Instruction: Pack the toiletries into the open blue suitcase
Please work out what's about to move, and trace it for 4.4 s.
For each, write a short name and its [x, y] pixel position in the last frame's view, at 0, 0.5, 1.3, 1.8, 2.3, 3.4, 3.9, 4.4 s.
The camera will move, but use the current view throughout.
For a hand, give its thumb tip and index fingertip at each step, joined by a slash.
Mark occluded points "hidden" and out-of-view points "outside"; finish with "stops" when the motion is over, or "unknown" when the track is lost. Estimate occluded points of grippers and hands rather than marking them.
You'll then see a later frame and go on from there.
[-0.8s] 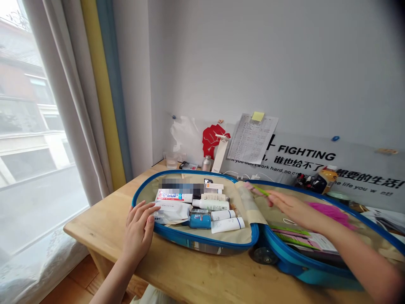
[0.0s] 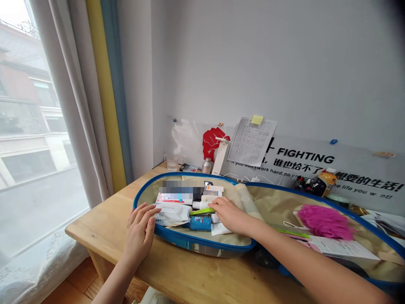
green and pink toothbrush pack: [295, 235] [295, 235] [281, 229] [242, 197] [207, 206] [211, 208] stops
lime green tube: [295, 245] [295, 245] [295, 245] [295, 245] hidden [289, 244] [269, 215] [251, 188]
right hand: [217, 211]/[206, 207] [270, 207]/[265, 207] [289, 237]/[288, 234] [246, 201]/[239, 192] [216, 208]/[208, 206] [301, 247]/[289, 241] unknown

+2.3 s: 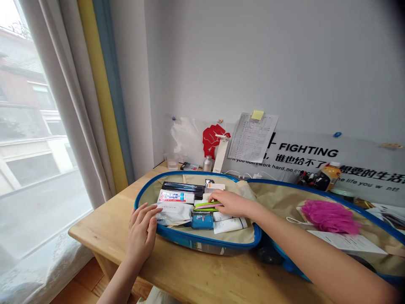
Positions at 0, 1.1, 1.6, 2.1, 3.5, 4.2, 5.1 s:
lime green tube: hidden [293, 241] [273, 212] [253, 185] [207, 213] stops
right hand: [218, 206]/[209, 204] [306, 244]/[293, 238] unknown

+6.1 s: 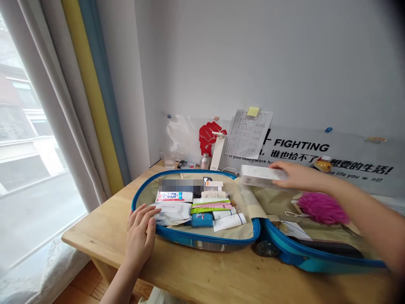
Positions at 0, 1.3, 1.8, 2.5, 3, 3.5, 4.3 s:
long white box: [264, 176] [175, 183] stops
white box with blue curve: [293, 230] [293, 230] [293, 230] [293, 227] [289, 226] [237, 214] [165, 198]
right hand: [275, 178]/[271, 170] [267, 191]/[269, 192] [289, 218]/[296, 223] [283, 212]/[288, 220] [283, 215]/[288, 219] unknown

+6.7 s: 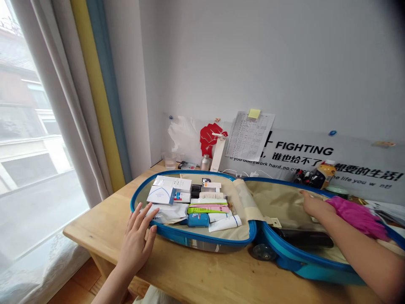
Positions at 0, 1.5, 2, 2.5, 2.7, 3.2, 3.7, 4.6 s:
pack of cotton swabs: [308, 195] [196, 191] stops
pink bath pouf: [356, 217] [356, 217] [330, 199] [308, 184] [300, 178] [192, 183] [178, 195] [182, 196]
black cylindrical case: [305, 239] [305, 239] [305, 239] [305, 239] [305, 239] [305, 239] [305, 239] [296, 237]
right hand: [293, 190]/[295, 187] [206, 185]/[209, 182] unknown

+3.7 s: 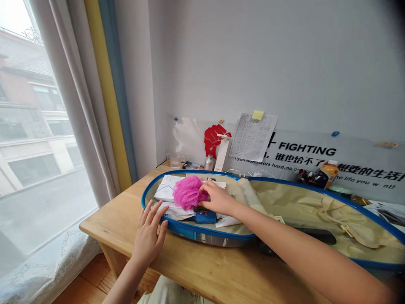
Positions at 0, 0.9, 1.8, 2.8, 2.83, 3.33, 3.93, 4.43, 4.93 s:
black cylindrical case: [313, 236] [301, 233] hidden [210, 218] [210, 218] [217, 220] stops
open blue suitcase: [259, 217] [259, 217] [259, 217] [259, 217] [259, 217] [259, 217] [259, 217] [260, 216] [251, 213]
left hand: [164, 220]/[168, 207] [164, 220]/[168, 207] [164, 220]/[168, 207] [164, 221]/[168, 207] [164, 221]/[168, 207] [163, 221]/[167, 208] [163, 221]/[167, 207] [214, 234]/[222, 228] [202, 228]/[209, 227]
right hand: [200, 203]/[200, 195] [315, 243]/[299, 230] unknown

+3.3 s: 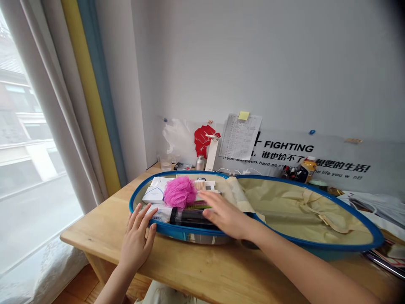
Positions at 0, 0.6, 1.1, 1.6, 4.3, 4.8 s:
pink bath pouf: [180, 193] [180, 193] [180, 193] [180, 193] hidden [135, 174]
black cylindrical case: [197, 219] [197, 219] [197, 219] [197, 219] [197, 219] [139, 200]
open blue suitcase: [246, 212] [246, 212] [246, 211] [238, 209] [178, 204] [178, 204]
left hand: [152, 223]/[156, 209] [152, 223]/[156, 208] [202, 232]/[210, 225] [191, 227]/[197, 225] unknown
right hand: [203, 206]/[200, 195] [279, 244]/[275, 232] [299, 244]/[302, 246] [285, 245]/[293, 248] [268, 242]/[260, 236] [268, 242]/[261, 236]

